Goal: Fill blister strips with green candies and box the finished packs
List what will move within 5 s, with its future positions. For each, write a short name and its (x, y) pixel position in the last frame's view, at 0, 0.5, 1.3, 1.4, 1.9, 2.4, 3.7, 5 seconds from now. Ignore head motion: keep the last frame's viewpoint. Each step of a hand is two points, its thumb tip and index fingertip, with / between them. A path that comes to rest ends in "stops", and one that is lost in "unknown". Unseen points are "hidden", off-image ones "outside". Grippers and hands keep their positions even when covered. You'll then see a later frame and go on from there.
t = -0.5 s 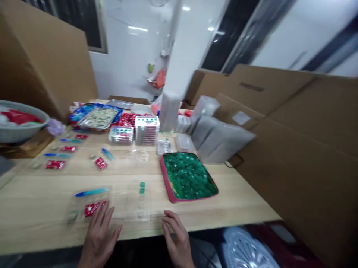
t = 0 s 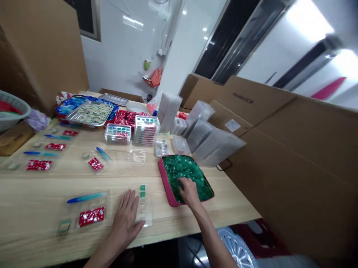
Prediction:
green square candy: hidden (155, 204) (144, 200) (144, 200) (145, 200) (144, 194) stops
green square candy: hidden hidden hidden hidden hidden (178, 191) (150, 226) (144, 203)
left hand: (139, 219)/(139, 198) (152, 210)/(156, 203) (142, 202)/(142, 200) (140, 201)/(142, 199) (141, 198)/(143, 201) (143, 188)/(145, 185) (149, 226)/(147, 225) (140, 205)/(143, 206)
right hand: (181, 186)/(176, 181) (156, 210)/(156, 202) (146, 202)/(147, 202) (146, 201)/(146, 201) (149, 200)/(143, 201) (179, 191)/(175, 190) (152, 226)/(153, 223) (147, 202)/(148, 203)

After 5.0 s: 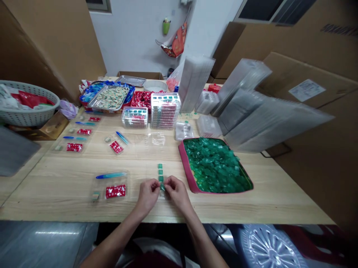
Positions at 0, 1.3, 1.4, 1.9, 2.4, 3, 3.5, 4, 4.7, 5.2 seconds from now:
green square candy: hidden hidden (202, 176) (170, 196) (168, 200) (167, 204) (164, 211) (163, 190) (162, 191) (155, 194)
left hand: (158, 188)/(161, 189) (157, 186)/(158, 187) (158, 186)/(159, 189) (170, 198)/(168, 194) (167, 197)/(165, 193) (167, 203)/(165, 203) (166, 208)/(162, 206) (161, 191)/(162, 192) (159, 190)/(164, 191) (151, 195)/(157, 195)
right hand: (165, 186)/(166, 187) (200, 175)/(200, 175) (199, 175)/(196, 173) (169, 198)/(168, 191) (169, 201)/(167, 194) (166, 206)/(168, 203) (163, 213)/(164, 206) (164, 192)/(165, 191) (166, 190)/(159, 190) (160, 195)/(154, 198)

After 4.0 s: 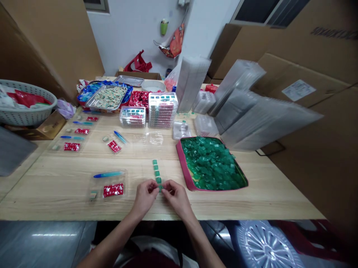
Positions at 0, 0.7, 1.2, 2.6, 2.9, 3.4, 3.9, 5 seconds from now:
clear plastic blister strip: (158, 176) (158, 176) (155, 178) (153, 202) (136, 192) (102, 184) (98, 185) (92, 180)
clear plastic blister strip: hidden hidden hidden hidden hidden hidden (141, 176) (157, 189)
green square candy: (157, 173) (157, 173) (157, 173) (155, 201) (138, 192) (101, 184) hidden (93, 180)
green square candy: (158, 180) (158, 180) (158, 180) (150, 209) (126, 197) (82, 189) (83, 184) (83, 184)
green square candy: (161, 187) (159, 188) (152, 191) hidden (108, 205) (67, 192) (75, 185) (75, 185)
left hand: (159, 189)/(159, 189) (157, 188)/(162, 189) (149, 193)/(155, 193) (154, 216)/(152, 216) (124, 201)/(130, 193) (87, 185)/(89, 179) (123, 190)/(122, 174) (164, 202)/(168, 186)
right hand: (162, 190)/(163, 189) (164, 188)/(157, 188) (158, 192)/(152, 196) (176, 198)/(164, 186) (159, 188)/(159, 181) (121, 175)/(124, 173) (136, 168)/(132, 163) (208, 171)/(203, 168)

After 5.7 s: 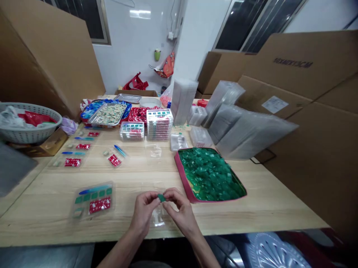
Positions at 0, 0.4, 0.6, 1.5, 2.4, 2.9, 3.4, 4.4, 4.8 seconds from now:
clear plastic blister strip: (157, 211) (157, 211) (157, 211) (157, 211) (157, 211) (157, 211) (165, 197) (155, 194) (155, 194)
green square candy: (161, 197) (160, 204) (159, 206) (158, 205) (159, 203) (157, 202) (160, 181) (152, 183) (152, 183)
left hand: (163, 198)/(163, 197) (161, 205)/(160, 202) (161, 207)/(159, 206) (159, 206)/(156, 205) (158, 204)/(155, 200) (157, 200)/(154, 199) (178, 221)/(178, 203) unknown
right hand: (164, 202)/(165, 200) (161, 208)/(164, 203) (161, 209)/(164, 202) (159, 208)/(164, 203) (162, 203)/(165, 196) (159, 205)/(156, 201) (166, 181)/(158, 180) (204, 175)/(198, 170) (168, 158)/(166, 156)

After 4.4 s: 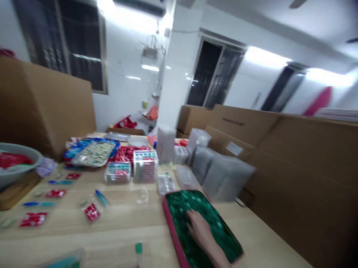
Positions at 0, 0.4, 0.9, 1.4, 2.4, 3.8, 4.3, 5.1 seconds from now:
clear plastic blister strip: (140, 257) (140, 257) (140, 257) (140, 257) outside outside stops
green square candy: hidden (154, 202) (148, 227) (140, 261) (134, 255) stops
right hand: (192, 226)/(186, 219) (154, 206)/(151, 203) unknown

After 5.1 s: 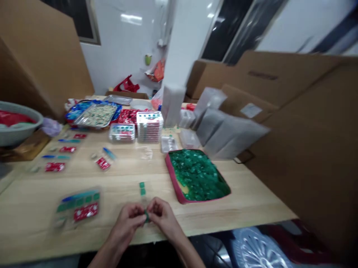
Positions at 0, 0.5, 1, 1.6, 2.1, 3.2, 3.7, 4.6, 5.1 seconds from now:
green square candy: (147, 215) (145, 214) (144, 212) (143, 199) stops
green square candy: hidden hidden hidden hidden hidden (151, 203) (151, 206) (145, 216) (139, 211)
green square candy: hidden hidden hidden hidden hidden (147, 202) (138, 207) (134, 217) (126, 216)
left hand: (147, 218)/(143, 216) (145, 216)/(140, 212) (142, 211)/(137, 210) (140, 214)/(139, 212) (141, 214)/(139, 214) (152, 202)/(151, 200) (139, 205)/(141, 203) (146, 217)/(141, 218) (128, 202)/(133, 209)
right hand: (142, 215)/(148, 213) (145, 212)/(150, 208) (146, 213)/(148, 208) (146, 201)/(141, 200) (158, 196)/(152, 192) (153, 206)/(151, 203) (153, 208)/(152, 199) (146, 210)/(147, 212) (140, 211)/(137, 214)

